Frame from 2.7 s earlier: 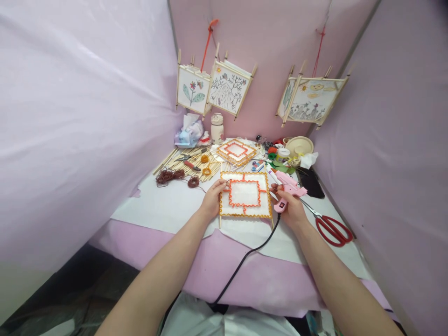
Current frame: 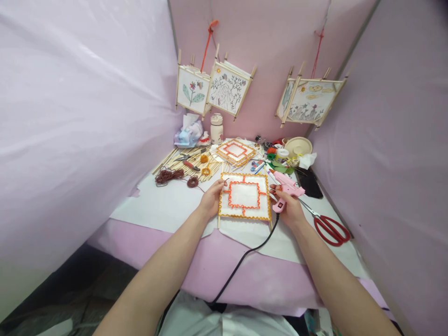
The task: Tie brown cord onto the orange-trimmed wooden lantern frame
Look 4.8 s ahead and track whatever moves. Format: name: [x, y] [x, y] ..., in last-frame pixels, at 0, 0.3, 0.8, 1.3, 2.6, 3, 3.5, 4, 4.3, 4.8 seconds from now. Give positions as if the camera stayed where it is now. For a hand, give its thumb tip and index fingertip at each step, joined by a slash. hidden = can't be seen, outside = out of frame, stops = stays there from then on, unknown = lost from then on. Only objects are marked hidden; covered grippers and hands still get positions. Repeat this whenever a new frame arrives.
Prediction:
orange-trimmed square lantern frame: [244, 195] [244, 195] [244, 196] [244, 196] [240, 198] [239, 199] [238, 197] [231, 199] stops
pink hot glue gun: [286, 188] [286, 188] [287, 188] [287, 188] [285, 194] [281, 199] stops
brown cord: [221, 185] [221, 185] [222, 184] [222, 185] [225, 186] [225, 187] [224, 185] [234, 188] [237, 190] [241, 189]
left hand: [227, 185]/[225, 186] [227, 185]/[225, 186] [227, 185]/[224, 186] [227, 186]/[225, 186] [227, 189]/[227, 192] [227, 189]/[228, 192] [227, 188]/[227, 190] [233, 189]/[236, 190] [237, 192]/[240, 193] [237, 191]/[239, 192]
right hand: [276, 191]/[278, 190] [276, 191]/[278, 189] [276, 189]/[279, 189] [277, 189]/[278, 187] [277, 192]/[281, 195] [284, 195]/[289, 200] [259, 195]/[259, 188] [242, 190]/[239, 186] [242, 191]/[241, 193] [247, 191]/[247, 195]

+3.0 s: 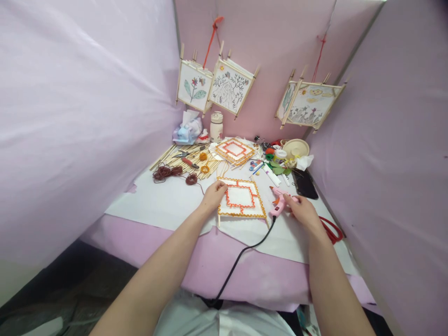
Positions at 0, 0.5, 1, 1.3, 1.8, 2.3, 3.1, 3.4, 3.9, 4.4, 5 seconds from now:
brown cord: [224, 185] [223, 183] [234, 187] [237, 189] [241, 187] [241, 190] [242, 192] [244, 194] [247, 195] [244, 193] [241, 191]
left hand: [226, 188]/[227, 191] [226, 186]/[227, 188] [233, 187]/[236, 188] [237, 191]/[240, 192] [237, 189]/[238, 191] [243, 191]/[243, 193] [246, 194]/[243, 199] [248, 196]/[243, 203] [250, 200]/[248, 204] [248, 197]/[244, 199] [242, 192]/[240, 194]
right hand: [282, 195]/[286, 200] [258, 194]/[258, 187] [241, 189]/[239, 185] [242, 190]/[241, 192] [246, 189]/[246, 193] [243, 192]/[246, 191] [245, 193]/[244, 188] [247, 193]/[243, 189] [248, 191]/[247, 192] [246, 193]/[243, 191] [244, 193]/[244, 194]

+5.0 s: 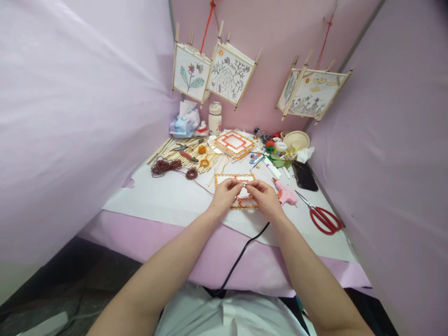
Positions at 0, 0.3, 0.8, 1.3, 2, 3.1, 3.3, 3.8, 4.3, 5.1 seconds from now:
left hand: [244, 185]/[242, 187] [242, 184]/[240, 186] [245, 183]/[241, 185] [238, 178]/[235, 181] [249, 187]/[242, 183] [244, 192]/[245, 184] [245, 191]/[245, 187] [242, 185]/[243, 186] [236, 183]/[237, 179] [243, 186]/[244, 186]
right hand: [246, 186]/[246, 187] [247, 186]/[248, 187] [244, 188]/[245, 190] [241, 192]/[240, 194] [247, 187]/[244, 189] [251, 186]/[248, 186] stops

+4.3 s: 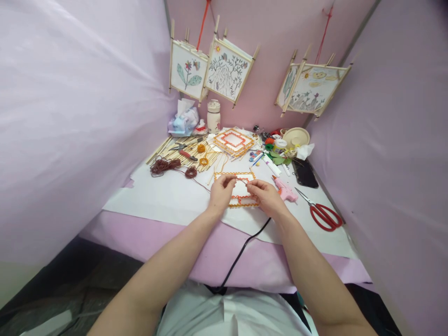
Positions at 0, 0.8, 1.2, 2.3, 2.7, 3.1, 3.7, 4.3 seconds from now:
left hand: [235, 181]/[236, 177] [242, 184]/[243, 184] [240, 182]/[238, 180] [244, 185]/[244, 185] [244, 188]/[243, 185] [245, 188]/[245, 186] [243, 185]/[242, 185] [244, 184]/[239, 180]

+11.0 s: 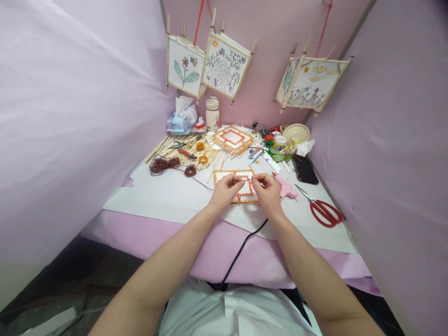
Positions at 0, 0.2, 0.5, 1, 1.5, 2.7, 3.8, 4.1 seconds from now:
right hand: [253, 180]/[253, 181] [249, 183]/[249, 185] [245, 187]/[245, 190] [248, 182]/[246, 182] [248, 183]/[247, 186] [249, 183]/[248, 186] [246, 181]/[244, 180] [248, 181]/[246, 182]

